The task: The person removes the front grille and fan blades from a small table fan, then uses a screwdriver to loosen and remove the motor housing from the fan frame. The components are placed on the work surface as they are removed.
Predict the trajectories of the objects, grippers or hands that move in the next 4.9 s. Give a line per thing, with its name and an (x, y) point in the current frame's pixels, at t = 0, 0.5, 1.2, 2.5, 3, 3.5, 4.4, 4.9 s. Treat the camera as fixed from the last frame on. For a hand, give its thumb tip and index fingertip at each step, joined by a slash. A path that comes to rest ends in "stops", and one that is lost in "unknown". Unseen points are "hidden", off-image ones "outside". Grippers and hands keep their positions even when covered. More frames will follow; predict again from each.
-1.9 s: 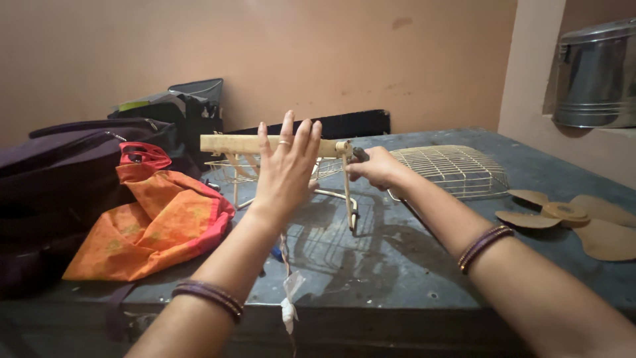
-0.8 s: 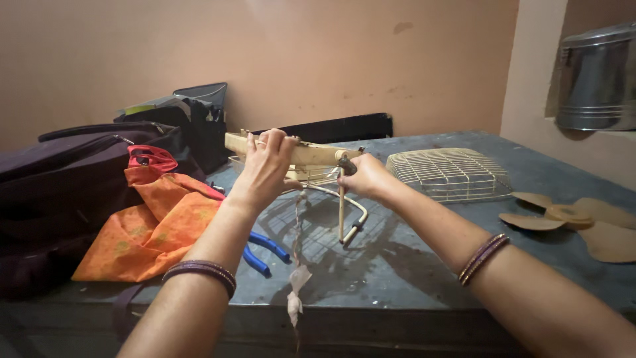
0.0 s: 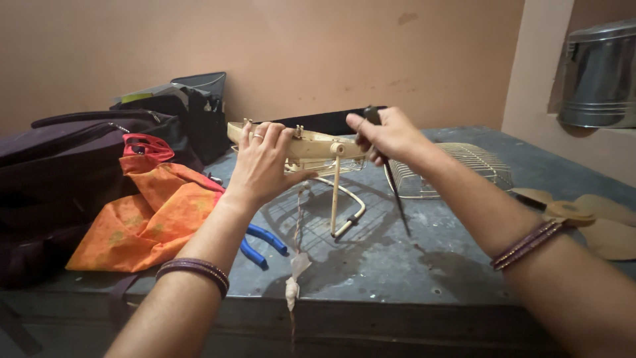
long dark screwdriver: (388, 169) (379, 151) (402, 130) (414, 121) (414, 126) (417, 128) (418, 131) (410, 148)
left hand: (314, 175)/(292, 131) (344, 167)/(326, 136) (389, 151)/(391, 144) (344, 170)/(328, 150) stops
right hand: (348, 115)/(359, 140) (365, 108)/(385, 133) (399, 114)/(402, 122) (447, 105)/(440, 108) (442, 111)/(438, 116) (446, 113)/(440, 118) (445, 116)/(439, 123) (424, 146)/(421, 144)

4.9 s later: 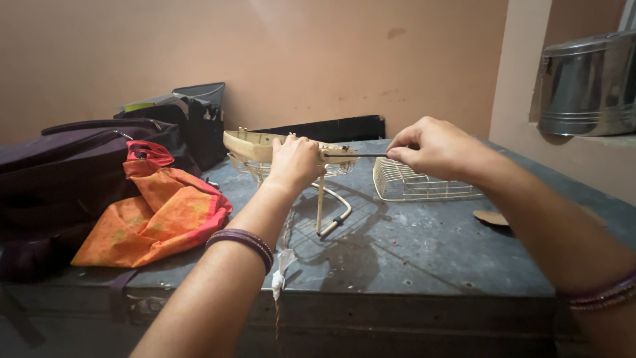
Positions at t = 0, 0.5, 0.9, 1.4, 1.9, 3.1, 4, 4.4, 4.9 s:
left hand: (323, 173)/(316, 159) (368, 160)/(367, 157) (367, 164)/(366, 160) (370, 163)/(372, 158) (371, 164)/(372, 161) (360, 159)/(369, 153) (359, 160)/(367, 152) (354, 165)/(361, 158) (352, 165)/(360, 157)
right hand: (391, 153)/(391, 152) (392, 154)/(390, 151) (394, 158)/(390, 162) (397, 160)/(391, 163) (396, 163)/(394, 167) (392, 159)/(392, 155) (396, 160)/(393, 148) (393, 166)/(392, 160) (402, 163)/(390, 162)

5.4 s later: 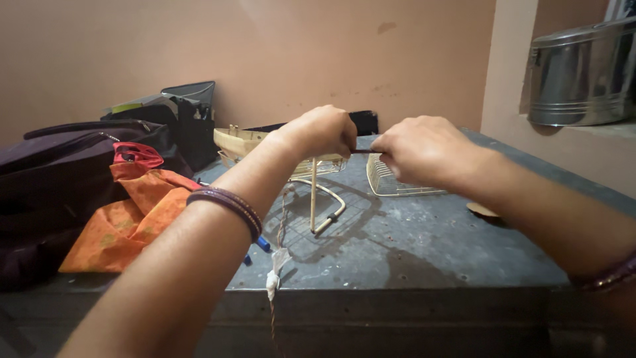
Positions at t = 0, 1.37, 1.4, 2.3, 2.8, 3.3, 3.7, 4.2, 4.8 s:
left hand: (343, 159)/(350, 150) (342, 163)/(347, 155) (342, 163)/(348, 155) (341, 159)/(345, 151) (336, 158)/(340, 151) stops
right hand: (391, 159)/(381, 156) (379, 164)/(372, 159) (382, 163)/(373, 161) (381, 162)/(375, 150) (377, 161)/(373, 150) (379, 162)/(375, 153) (390, 163)/(377, 154) (384, 164)/(380, 152) (376, 160)/(378, 145)

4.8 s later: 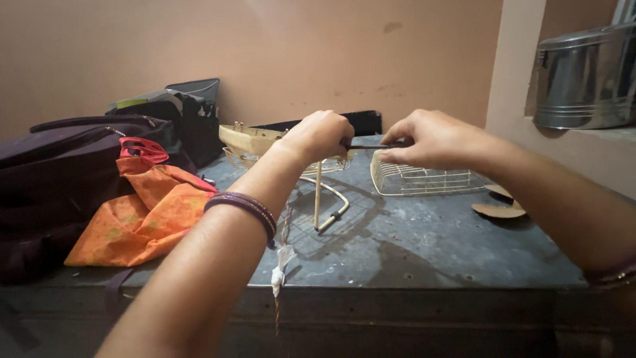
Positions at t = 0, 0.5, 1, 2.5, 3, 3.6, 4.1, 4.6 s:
long dark screwdriver: (378, 147) (376, 155) (372, 155) (375, 148) (374, 149) (374, 145) (376, 134) (375, 156)
left hand: (342, 158)/(345, 149) (339, 152)/(345, 150) (341, 155)/(344, 148) (342, 155)/(350, 149) (346, 156)/(354, 149) (344, 152)/(351, 144) (322, 140)/(329, 134) (314, 153)/(319, 152)
right hand: (384, 159)/(386, 144) (385, 164)/(384, 155) (389, 166)/(386, 154) (392, 155)/(383, 145) (389, 157)/(385, 148) (397, 155)/(387, 144) (390, 144)/(393, 141) (387, 168)/(390, 158)

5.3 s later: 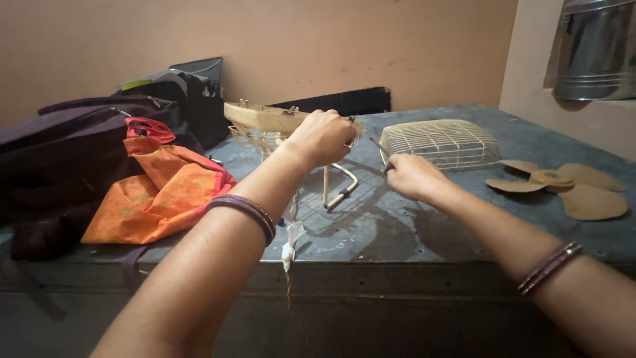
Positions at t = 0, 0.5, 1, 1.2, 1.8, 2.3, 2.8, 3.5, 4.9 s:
cream table fan frame with motor and stand: (293, 133) (293, 131) (292, 132) (291, 132) (291, 133) (288, 127) (287, 128) (287, 139) (281, 144)
long dark screwdriver: (384, 154) (380, 185) (378, 188) (378, 188) (383, 194) stops
left hand: (342, 146)/(343, 145) (340, 155)/(340, 154) (337, 159)/(337, 156) (337, 158)/(337, 156) (314, 136)/(321, 121) (307, 142)/(304, 106) (314, 135)/(309, 104) (311, 148)/(310, 145) (292, 156)/(285, 152)
right hand: (394, 172)/(389, 171) (374, 204)/(383, 200) (383, 202)/(378, 193) (384, 203)/(377, 194) (370, 171)/(370, 158) (329, 122)/(337, 109) (316, 123)/(324, 115) (320, 124)/(329, 116) (321, 134)/(326, 118)

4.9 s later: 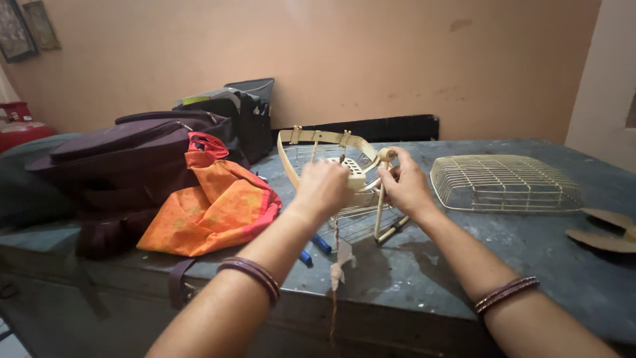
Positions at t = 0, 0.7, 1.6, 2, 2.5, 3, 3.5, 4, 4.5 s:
cream table fan frame with motor and stand: (336, 177) (348, 177) (352, 178) (352, 166) (351, 164) (347, 173) (349, 176) (350, 179) (352, 181)
left hand: (346, 190)/(339, 185) (328, 164)/(299, 169) (322, 170)/(308, 164) (313, 161)/(311, 167) (311, 166)/(314, 169) (321, 175)/(310, 177) (322, 177)/(315, 179) (328, 174)/(330, 181) (322, 173)/(321, 191)
right hand: (379, 170)/(385, 154) (406, 172)/(422, 161) (410, 183)/(422, 171) (418, 145)/(418, 145) (417, 138)/(427, 132) (407, 147)/(401, 158) (401, 148)/(402, 166) (398, 139)/(390, 154) (389, 140)/(395, 156)

